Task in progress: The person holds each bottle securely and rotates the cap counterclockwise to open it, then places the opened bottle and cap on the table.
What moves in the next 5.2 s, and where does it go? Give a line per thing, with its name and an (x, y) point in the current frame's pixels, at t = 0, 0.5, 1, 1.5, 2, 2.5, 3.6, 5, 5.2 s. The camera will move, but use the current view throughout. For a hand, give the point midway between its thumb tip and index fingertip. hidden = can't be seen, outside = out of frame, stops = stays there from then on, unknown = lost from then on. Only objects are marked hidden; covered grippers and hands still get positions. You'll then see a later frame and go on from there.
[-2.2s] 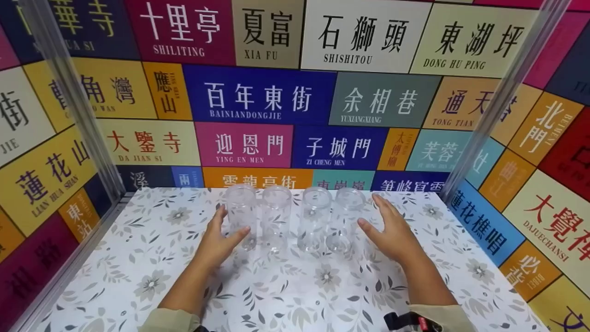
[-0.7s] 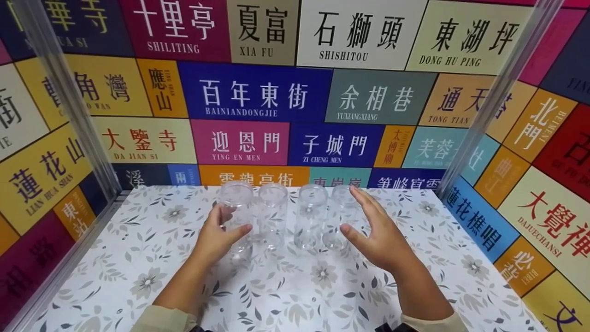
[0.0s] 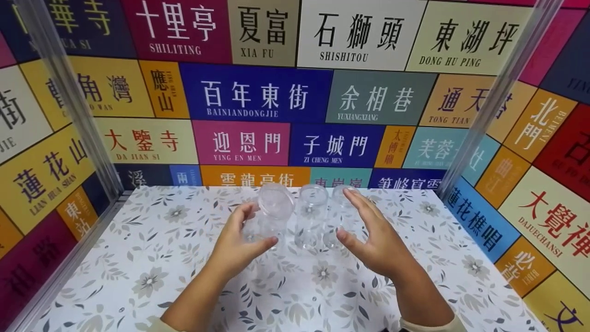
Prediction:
clear plastic bottle: (265, 224) (275, 224) (294, 227) (296, 235) (300, 239) stops
clear plastic screw cap: (275, 198) (288, 203) (312, 207) (319, 224) (325, 232) (328, 235) (324, 233) stops
left hand: (272, 217) (283, 217) (301, 219) (304, 229) (310, 235) stops
right hand: (348, 206) (344, 211) (339, 216) (337, 218) (331, 223) (330, 228) (331, 222) (331, 227) (331, 222)

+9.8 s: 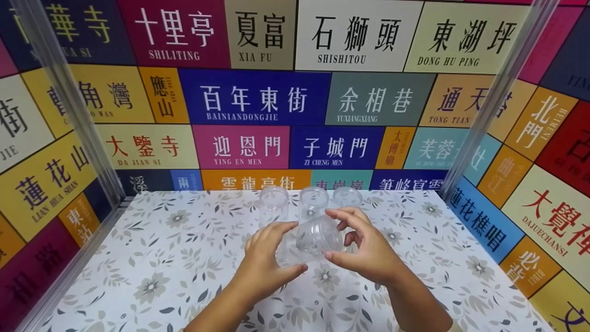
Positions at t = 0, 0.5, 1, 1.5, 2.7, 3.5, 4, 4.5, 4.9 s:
clear plastic bottle: (301, 243) (301, 244) (300, 243) (300, 243) (298, 240) (284, 223) (255, 211) (232, 202) (227, 205)
clear plastic screw cap: (324, 235) (326, 236) (322, 233) (324, 234) (327, 229) (347, 216) (373, 203) (398, 194) (398, 203)
left hand: (309, 240) (309, 240) (309, 239) (308, 240) (307, 237) (291, 221) (263, 205) (240, 199) (234, 196)
right hand: (331, 228) (331, 230) (334, 222) (331, 228) (339, 223) (354, 211) (376, 196) (402, 189) (401, 198)

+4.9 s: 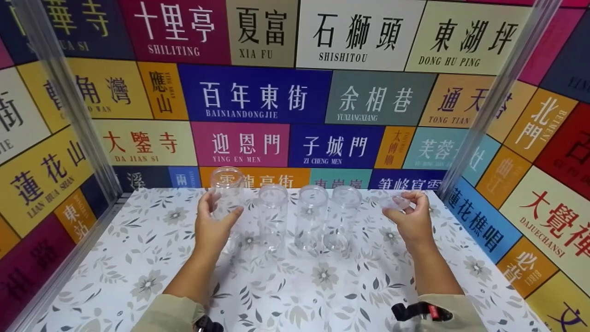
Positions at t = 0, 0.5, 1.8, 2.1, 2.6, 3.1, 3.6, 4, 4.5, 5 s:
clear plastic screw cap: (397, 203) (396, 211) (390, 228) (389, 230) (388, 231) (387, 232) (387, 232) hidden hidden hidden
left hand: (233, 193) (228, 191) (229, 195) (228, 196) (227, 196) (223, 195) (233, 201) (253, 203) (268, 207) (277, 211)
right hand: (400, 198) (396, 208) (392, 223) (391, 226) (391, 227) (398, 212) (397, 205) (389, 199) (380, 196) (371, 199)

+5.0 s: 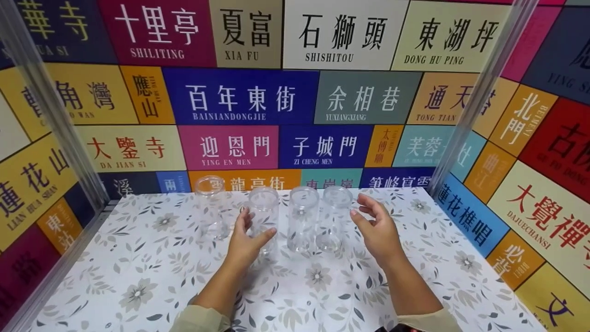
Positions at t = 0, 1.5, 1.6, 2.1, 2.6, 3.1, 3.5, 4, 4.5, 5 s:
clear plastic bottle: (264, 227) (277, 226) (279, 229) (292, 232) (304, 240) (308, 245) stops
clear plastic screw cap: (264, 197) (277, 193) (281, 194) (302, 204) (321, 218) (329, 226) (331, 231) stops
left hand: (268, 214) (281, 214) (284, 215) (300, 225) (314, 235) (320, 240) stops
right hand: (361, 199) (354, 201) (354, 201) (351, 204) (347, 212) (341, 217) (336, 223) (340, 229) (337, 221) (334, 224)

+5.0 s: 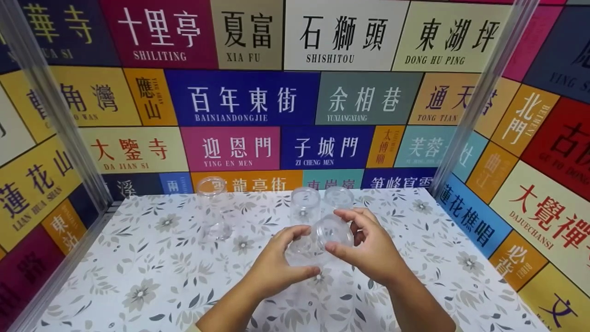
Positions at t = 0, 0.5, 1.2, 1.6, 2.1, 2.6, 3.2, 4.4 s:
right hand: (335, 224) (339, 230) (337, 221) (336, 226) (337, 228) (342, 230) (338, 221) (342, 235)

